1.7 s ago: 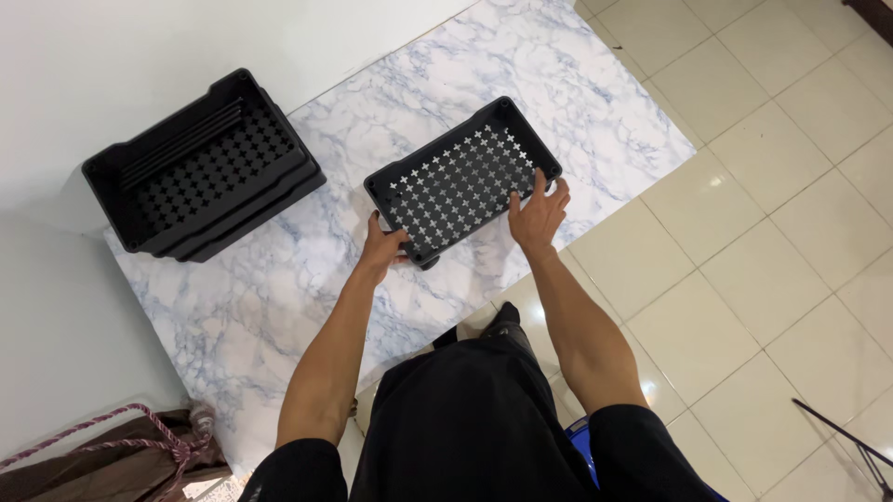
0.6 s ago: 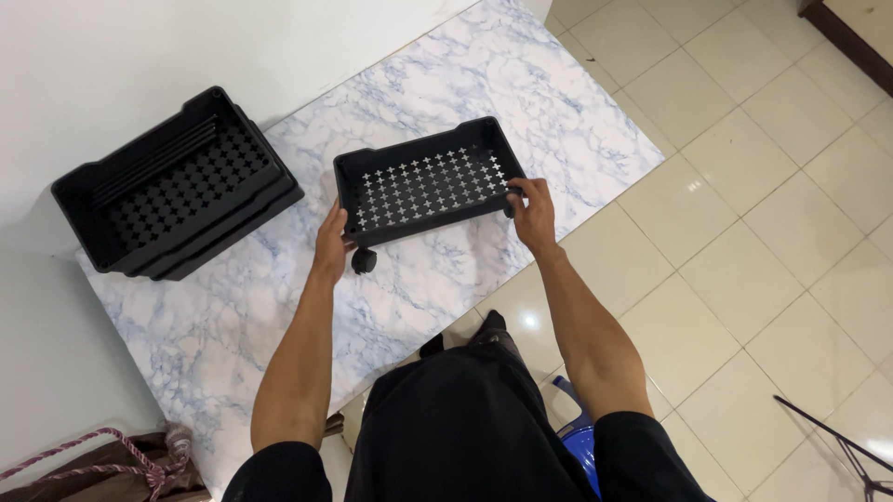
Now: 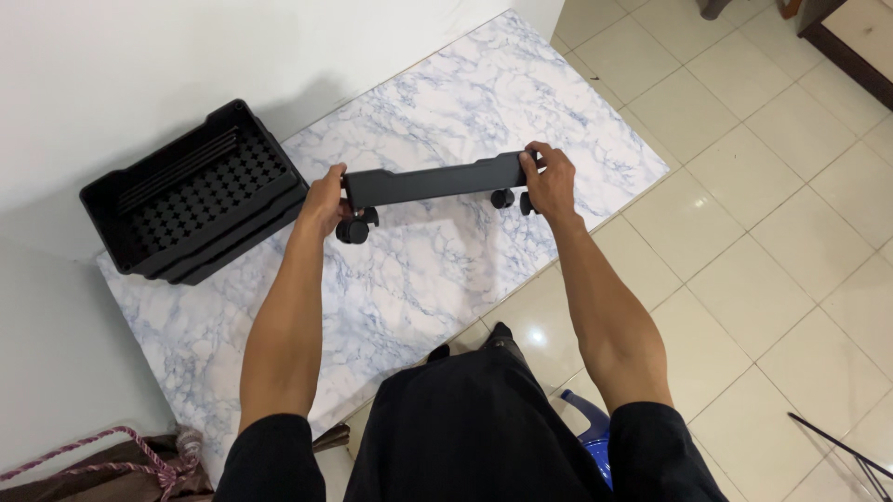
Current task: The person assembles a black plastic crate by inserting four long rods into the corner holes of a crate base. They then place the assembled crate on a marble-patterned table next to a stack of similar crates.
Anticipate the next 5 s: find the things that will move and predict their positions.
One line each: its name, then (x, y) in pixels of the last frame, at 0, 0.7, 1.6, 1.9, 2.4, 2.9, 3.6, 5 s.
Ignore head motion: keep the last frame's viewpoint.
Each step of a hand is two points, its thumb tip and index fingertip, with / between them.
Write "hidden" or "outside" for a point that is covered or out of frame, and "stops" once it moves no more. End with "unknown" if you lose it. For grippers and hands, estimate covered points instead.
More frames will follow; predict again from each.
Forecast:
black plastic crate with caster wheels: (435, 181) (434, 170) (433, 155) (433, 155) (432, 154) (433, 151) (453, 164) (479, 236)
left hand: (340, 164)/(353, 184) (339, 133)/(353, 165) (344, 148)/(354, 156) (344, 150)/(350, 156) (340, 141)/(350, 150) (345, 136)/(351, 151) (395, 213)/(380, 195) (459, 312)/(424, 298)
right hand: (524, 155)/(528, 147) (523, 139)/(531, 134) (514, 141)/(523, 124) (513, 138)/(522, 123) (512, 129)/(519, 118) (516, 133)/(521, 120) (549, 133)/(554, 145) (552, 219)/(565, 211)

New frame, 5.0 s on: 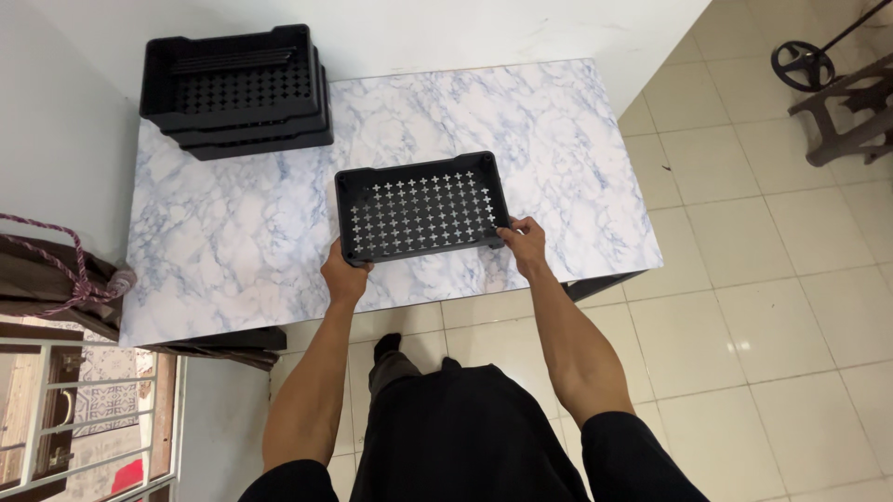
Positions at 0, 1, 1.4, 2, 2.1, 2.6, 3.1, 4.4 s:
black plastic crate with caster wheels: (423, 209) (344, 225) (293, 235) (233, 242) (228, 239) (205, 228) (194, 210) (173, 202)
left hand: (371, 262)/(347, 234) (274, 276)/(260, 266) (226, 301)/(210, 293) (180, 320)/(161, 318) (177, 321)/(161, 320) (137, 306)/(146, 312) (116, 271)/(133, 288) (107, 150)/(102, 147)
right hand: (499, 230)/(514, 229) (429, 227)/(434, 220) (385, 229)/(388, 223) (328, 219)/(329, 212) (320, 214)/(322, 207) (297, 192)/(295, 187) (278, 165)/(278, 159) (216, 66)/(208, 54)

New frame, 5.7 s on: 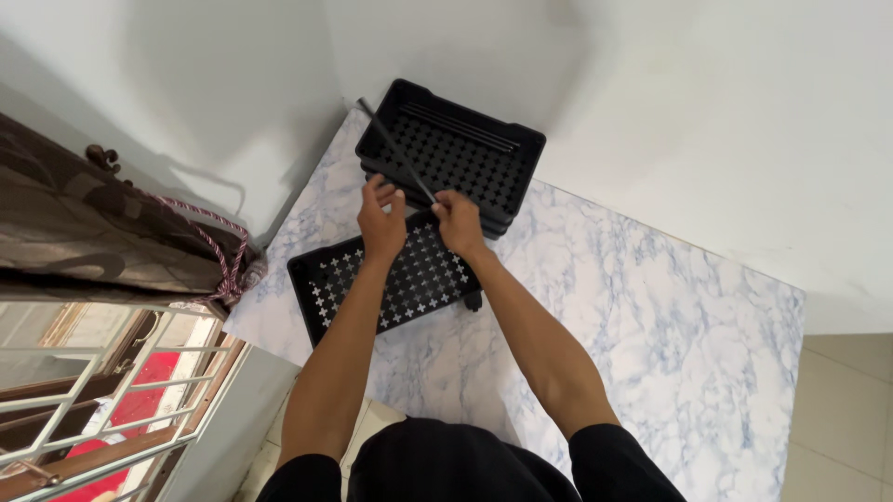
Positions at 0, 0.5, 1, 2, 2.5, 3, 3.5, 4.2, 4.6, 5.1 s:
black plastic crate with caster wheels: (393, 276) (393, 276) (389, 283) (433, 303) (518, 345) (576, 368) (602, 370) (609, 376) (604, 379) (595, 372)
long black rod: (400, 156) (367, 233) (297, 281) (338, 304) (429, 315) (487, 328) (518, 323) (485, 323) (496, 344) (501, 354)
left hand: (400, 191)/(381, 176) (365, 227)/(358, 215) (314, 272)/(297, 266) (348, 303)/(344, 297) (440, 317)/(437, 309) (498, 330)/(494, 321) (523, 338)/(522, 318) (491, 328)/(492, 325) (506, 351)/(501, 338) (506, 362)/(508, 350)
right hand: (437, 205)/(439, 195) (422, 269)/(428, 264) (445, 284)/(447, 281) (519, 314)/(530, 300) (603, 370)/(617, 378) (658, 413)/(672, 416) (586, 395)/(597, 378) (511, 395)/(518, 373) (505, 384)/(511, 365) (497, 376)/(502, 357)

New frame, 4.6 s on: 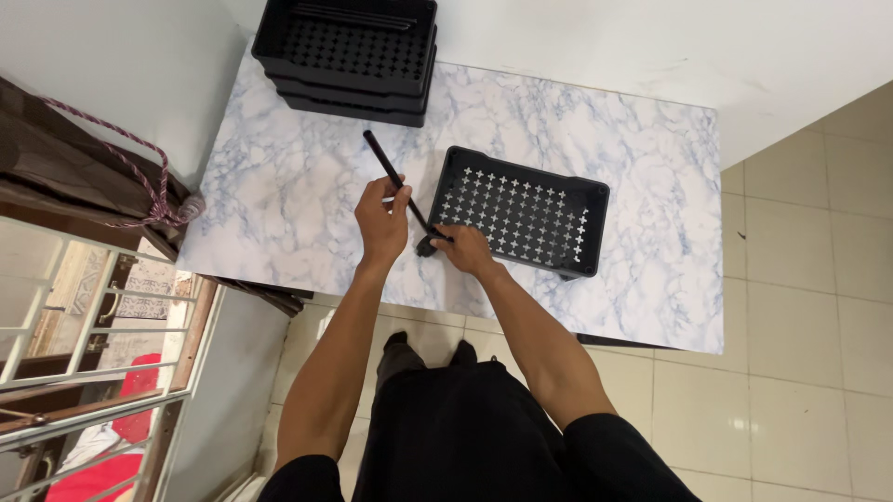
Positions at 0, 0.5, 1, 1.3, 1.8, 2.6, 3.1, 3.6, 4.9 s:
black plastic crate with caster wheels: (518, 213) (510, 210) (505, 200) (503, 199) (502, 201) (502, 206) (502, 205) (502, 207) (493, 206)
long black rod: (398, 183) (402, 187) (398, 185) (406, 186) (412, 192) (417, 193) (412, 192) stops
left hand: (408, 186)/(403, 178) (408, 192)/(408, 181) (404, 193)/(406, 181) (409, 193)/(412, 183) (417, 198)/(413, 179) (413, 200)/(421, 187) (409, 197)/(421, 185) (412, 200)/(421, 188) (409, 229)/(411, 212)
right hand: (433, 241)/(436, 226) (425, 238)/(427, 222) (422, 236)/(424, 221) (422, 238)/(427, 210) (421, 222)/(424, 213) (417, 229)/(422, 221) (418, 229)/(423, 224) (417, 229)/(422, 221) (402, 201)/(407, 188)

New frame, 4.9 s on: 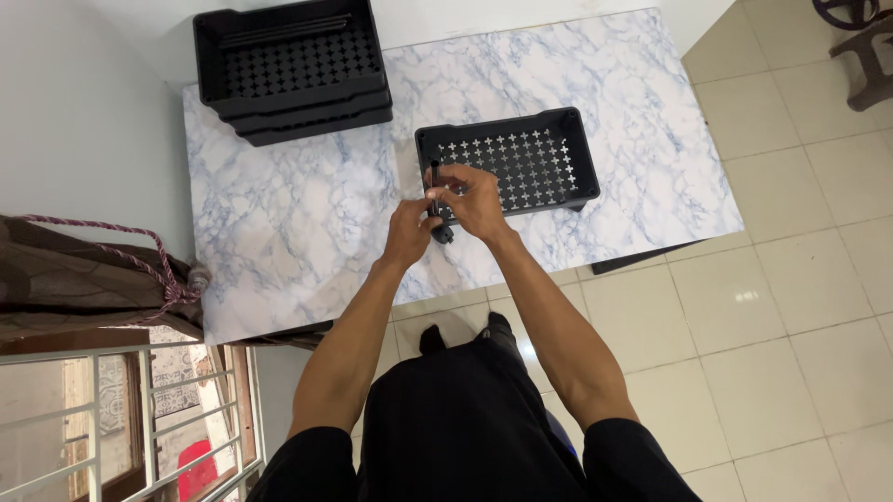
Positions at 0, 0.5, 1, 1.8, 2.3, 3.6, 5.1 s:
left hand: (435, 220)/(431, 203) (438, 220)/(432, 200) (441, 219)/(435, 207) (439, 218)/(434, 206) (436, 218)/(432, 207) (404, 185)/(406, 172) (456, 183)/(449, 164)
right hand: (431, 192)/(431, 179) (429, 193)/(428, 178) (425, 193)/(424, 178) (429, 192)/(430, 183) (427, 194)/(429, 186) (438, 210)/(441, 187) (444, 220)/(446, 203)

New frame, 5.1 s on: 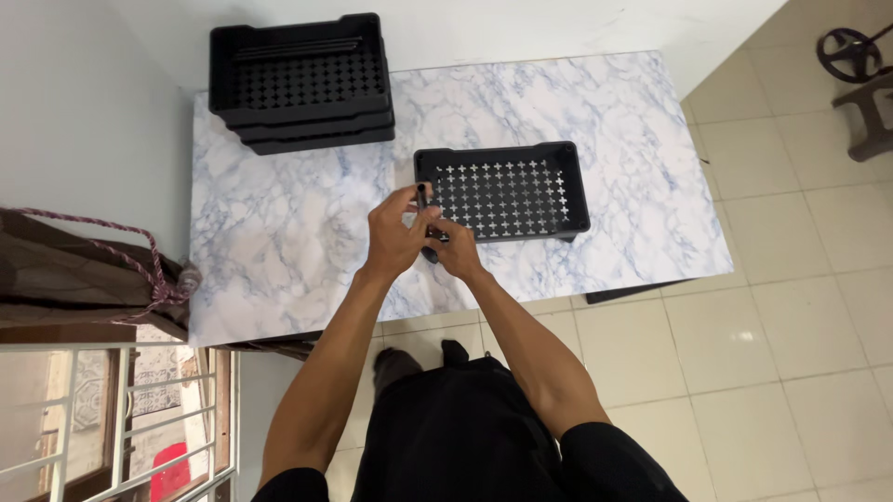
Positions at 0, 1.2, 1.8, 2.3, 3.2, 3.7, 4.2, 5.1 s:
black plastic crate with caster wheels: (502, 192) (496, 196) (495, 186) (497, 174) (502, 159) stops
long black rod: (424, 209) (419, 208) (421, 197) (425, 191) (448, 172) (453, 171) (454, 170) (448, 174)
left hand: (433, 209)/(427, 190) (423, 211)/(423, 196) (423, 198)/(426, 175) (424, 179)/(432, 170) (450, 166)/(461, 157) (451, 162)/(457, 163) (454, 166)/(460, 162) (463, 179)/(461, 150)
right hand: (428, 242)/(430, 225) (418, 241)/(425, 234) (419, 232)/(427, 229) (422, 225)/(431, 219) (438, 219)/(446, 211) stops

